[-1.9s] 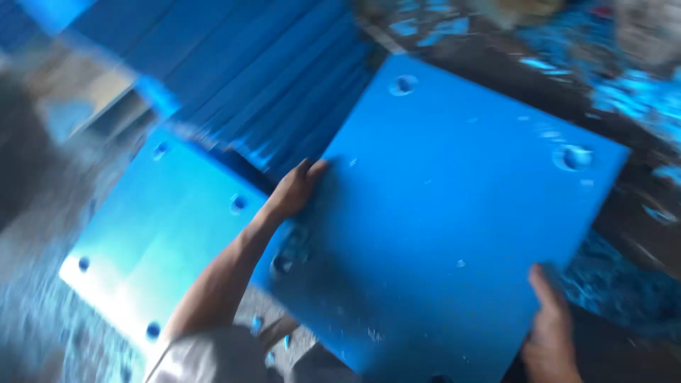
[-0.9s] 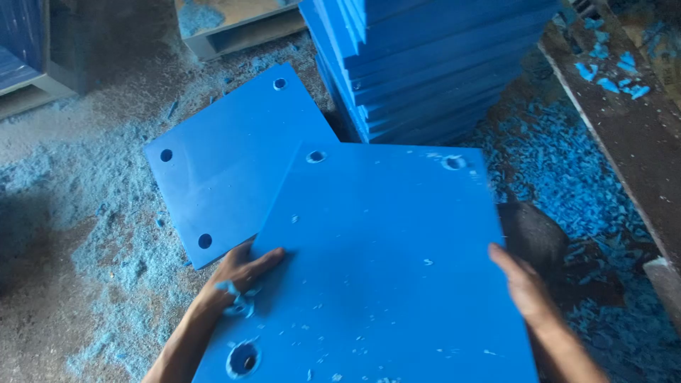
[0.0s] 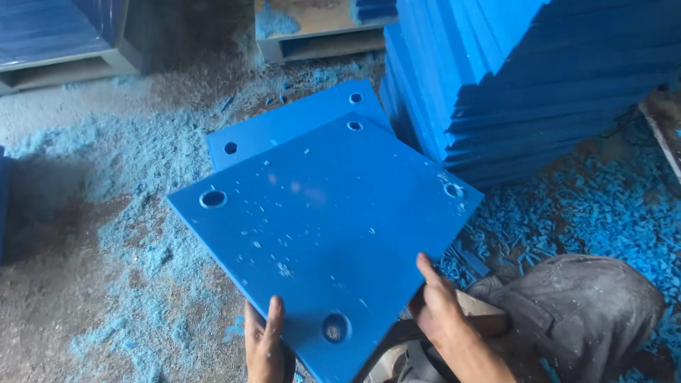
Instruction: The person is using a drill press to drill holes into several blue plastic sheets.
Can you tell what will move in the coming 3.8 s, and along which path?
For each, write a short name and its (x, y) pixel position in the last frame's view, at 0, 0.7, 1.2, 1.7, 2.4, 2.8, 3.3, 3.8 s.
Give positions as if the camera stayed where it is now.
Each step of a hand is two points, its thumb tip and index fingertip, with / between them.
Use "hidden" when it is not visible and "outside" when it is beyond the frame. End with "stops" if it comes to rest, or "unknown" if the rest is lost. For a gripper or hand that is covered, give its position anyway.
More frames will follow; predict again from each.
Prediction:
blue plastic sheet with four corner holes: (325, 229) (351, 204) (370, 201) (404, 159) (404, 159) (404, 159) hidden hidden
left hand: (262, 298)/(262, 278) (237, 244)/(238, 242) (259, 250)/(247, 263) (247, 218)/(217, 213) (245, 194)/(248, 197) (432, 232)/(435, 230) outside outside
right hand: (425, 255)/(414, 253) (383, 265)/(375, 264) (458, 255)/(450, 252) (457, 265)/(449, 262) (451, 264)/(447, 257) (525, 323)/(517, 306) outside outside

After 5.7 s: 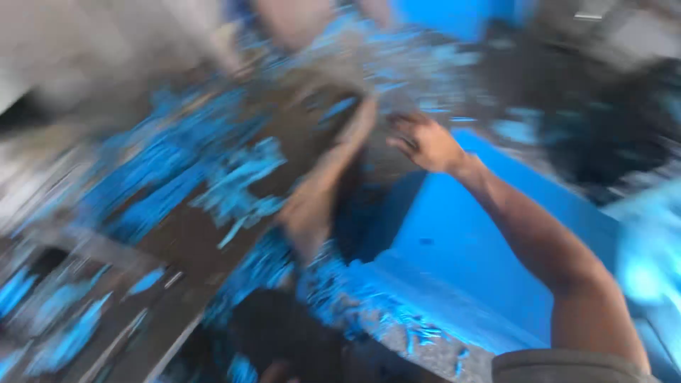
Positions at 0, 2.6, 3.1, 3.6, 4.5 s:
blue plastic sheet with four corner holes: (511, 245) hidden (469, 290) (424, 328) outside

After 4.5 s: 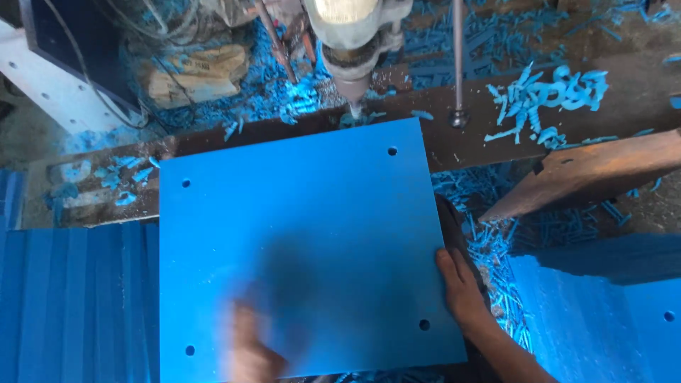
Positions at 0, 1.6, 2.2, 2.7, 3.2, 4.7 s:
blue plastic sheet with four corner holes: (303, 250) (273, 237) (274, 233) (268, 259) (275, 273) (272, 279)
drill press metal feed lever: (459, 62) (450, 58) (450, 63) (429, 68) hidden (495, 72)
left hand: (293, 331)/(277, 295) (357, 305)/(376, 273) (357, 300)/(376, 268) (280, 149)/(264, 142) (281, 136)/(273, 141) (272, 140)/(265, 148)
right hand: (442, 252)/(443, 248) (628, 49)/(579, 100) (480, 84)/(494, 59) (559, 42)/(565, 23) (532, 41)/(526, 29) (442, 89)/(470, 89)

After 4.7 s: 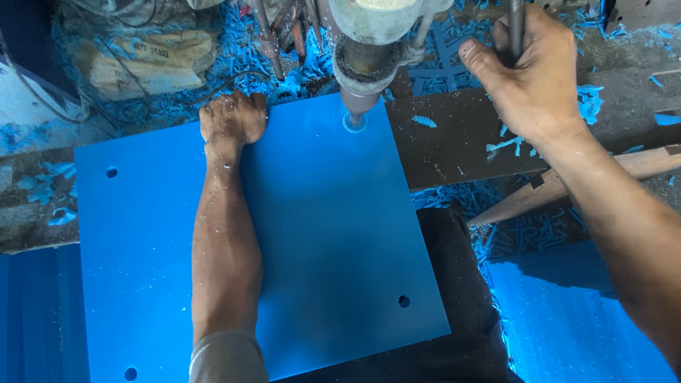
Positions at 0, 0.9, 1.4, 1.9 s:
drill press metal feed lever: (516, 30) (503, 28) stops
right hand: (468, 47)/(501, 50) (465, 39)/(492, 50) (463, 34)/(487, 50) (469, 29)/(492, 45)

